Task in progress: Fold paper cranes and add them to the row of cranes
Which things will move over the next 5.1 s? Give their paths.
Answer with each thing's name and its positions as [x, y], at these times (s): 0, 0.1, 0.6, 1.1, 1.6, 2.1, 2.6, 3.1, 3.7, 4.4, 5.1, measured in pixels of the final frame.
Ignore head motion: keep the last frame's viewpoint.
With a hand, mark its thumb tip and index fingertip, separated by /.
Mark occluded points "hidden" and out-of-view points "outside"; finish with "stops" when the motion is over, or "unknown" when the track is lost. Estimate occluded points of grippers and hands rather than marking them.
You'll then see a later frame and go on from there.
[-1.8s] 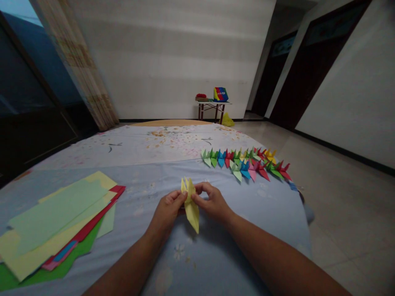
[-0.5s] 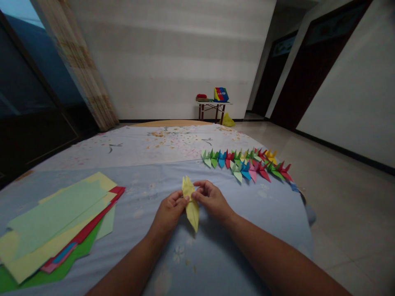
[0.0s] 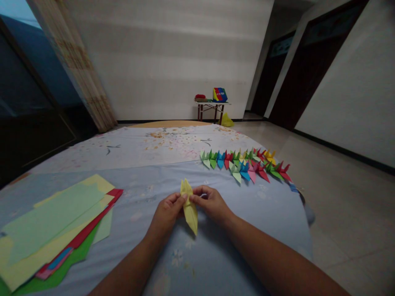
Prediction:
left hand: [189, 196]/[192, 198] [188, 196]/[191, 200] [184, 193]/[185, 196] [190, 198]/[192, 198] [190, 207]/[185, 195] [199, 228]/[193, 208] [200, 230]/[192, 209] [201, 229]/[193, 209] [198, 223]/[197, 209] [188, 201]/[186, 197] [185, 201]/[185, 200]
right hand: [190, 197]/[192, 196] [190, 198]/[191, 196] [187, 206]/[190, 205] [192, 197]/[195, 197] [194, 198]/[195, 202] [192, 200]/[188, 192] [192, 199]/[188, 193] [196, 206]/[191, 201] [197, 194]/[198, 197] [195, 203]/[185, 189] [189, 209]/[185, 207]

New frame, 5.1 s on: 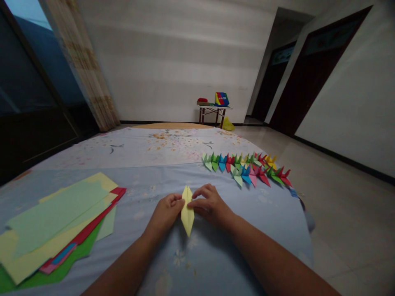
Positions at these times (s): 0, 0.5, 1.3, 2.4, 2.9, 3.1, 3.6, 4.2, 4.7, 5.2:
left hand: [187, 201]/[188, 201] [185, 213]/[190, 215] [186, 216]/[192, 214] [187, 209]/[183, 215] [185, 210]/[184, 209] [186, 210]/[184, 204] [186, 211]/[188, 208] stops
right hand: [191, 210]/[188, 207] [193, 217]/[187, 214] [194, 213]/[193, 212] [191, 209]/[195, 212] [190, 208]/[195, 208] [190, 207]/[194, 206] [190, 208]/[192, 206] [192, 207]/[193, 208] [192, 204]/[199, 202] [192, 205]/[197, 205]

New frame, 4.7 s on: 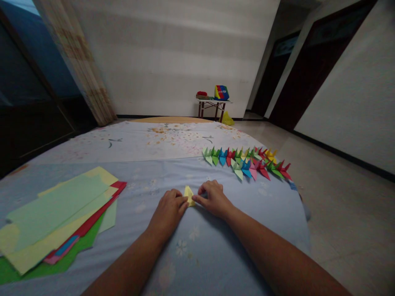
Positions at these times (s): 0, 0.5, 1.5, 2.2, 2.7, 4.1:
pale yellow folded paper crane: [189, 197] [188, 196] [189, 196] [189, 184] stops
left hand: [188, 203]/[190, 201] [187, 204]/[189, 200] [185, 204]/[185, 190] [184, 187]/[175, 179] [188, 189]/[177, 179] [190, 191]/[190, 189]
right hand: [193, 198]/[200, 196] [192, 198]/[198, 198] [194, 191]/[197, 196] [194, 183]/[196, 185] [195, 182]/[197, 184] [193, 186]/[194, 188]

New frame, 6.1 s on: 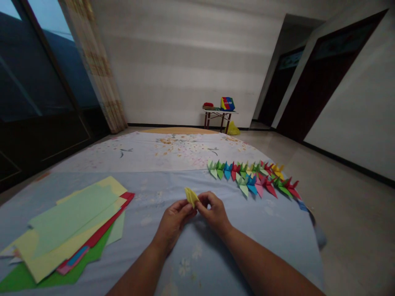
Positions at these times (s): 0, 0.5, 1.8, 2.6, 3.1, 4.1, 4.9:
pale yellow folded paper crane: [192, 197] [189, 198] [193, 197] [192, 199] [194, 200] [197, 213] [196, 211]
left hand: [192, 206]/[195, 201] [193, 206]/[194, 204] [195, 208]/[193, 204] [191, 204]/[190, 200] [192, 205]/[192, 199] [195, 218]/[196, 213] [203, 233]/[201, 221]
right hand: [197, 204]/[197, 201] [195, 213]/[192, 204] [197, 203]/[199, 204] [196, 206]/[199, 207] [198, 203]/[200, 204] [201, 216]/[197, 208] [199, 212]/[200, 209]

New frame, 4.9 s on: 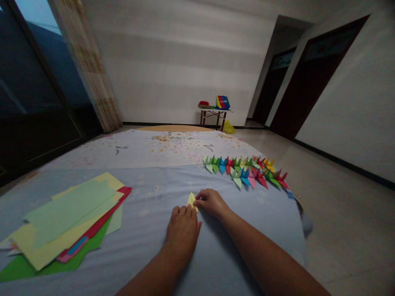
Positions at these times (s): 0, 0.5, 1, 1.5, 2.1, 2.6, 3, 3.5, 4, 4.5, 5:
left hand: [199, 221]/[197, 211] [197, 222]/[197, 211] [198, 222]/[197, 210] [199, 222]/[197, 211] [201, 227]/[198, 214] [202, 226]/[199, 211] [202, 225]/[197, 212] [190, 209]/[188, 206] [192, 202]/[192, 198] [193, 199]/[191, 193] [195, 198]/[191, 191]
right hand: [195, 204]/[195, 201] [193, 193]/[196, 195] [189, 201]/[195, 195] [193, 191]/[198, 190] [192, 201]/[199, 200] [195, 205]/[199, 201] [196, 206]/[197, 201] [196, 197]/[194, 198] [198, 194]/[194, 190] [197, 194]/[194, 191] [197, 194]/[196, 193]

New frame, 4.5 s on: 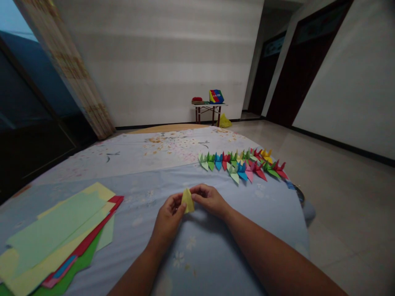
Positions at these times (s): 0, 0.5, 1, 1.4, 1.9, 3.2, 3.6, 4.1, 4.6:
right hand: [191, 197]/[189, 193] [191, 196]/[190, 195] [193, 192]/[193, 191] [192, 194]/[194, 192] [192, 194]/[192, 193] [190, 206]/[189, 204] [193, 207]/[190, 208] [194, 210]/[190, 210] [191, 207]/[189, 193]

